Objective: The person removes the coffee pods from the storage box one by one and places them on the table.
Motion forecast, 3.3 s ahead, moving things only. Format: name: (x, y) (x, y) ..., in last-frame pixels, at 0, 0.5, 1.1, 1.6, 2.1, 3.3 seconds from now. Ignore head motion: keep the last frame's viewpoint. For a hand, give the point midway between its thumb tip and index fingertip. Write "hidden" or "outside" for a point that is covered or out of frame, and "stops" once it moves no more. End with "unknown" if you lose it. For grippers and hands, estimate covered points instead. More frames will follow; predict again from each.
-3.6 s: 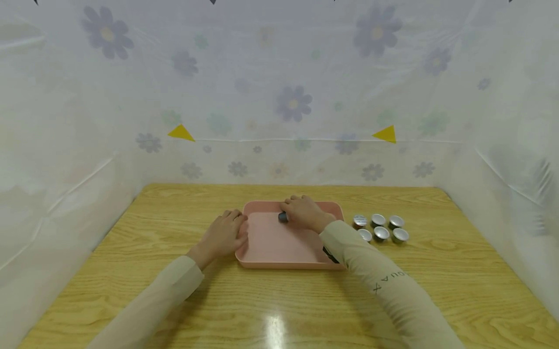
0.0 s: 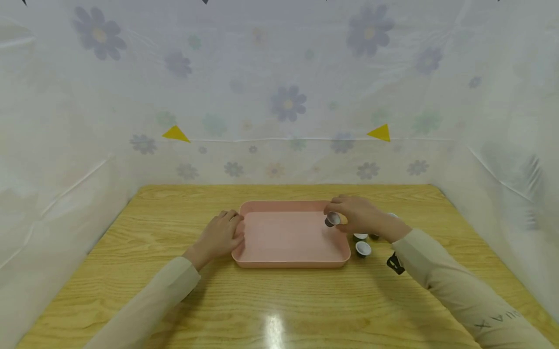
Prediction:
dark coffee pod with silver foil lid: hidden (348, 224) (371, 228) (379, 231) (382, 240) (382, 245)

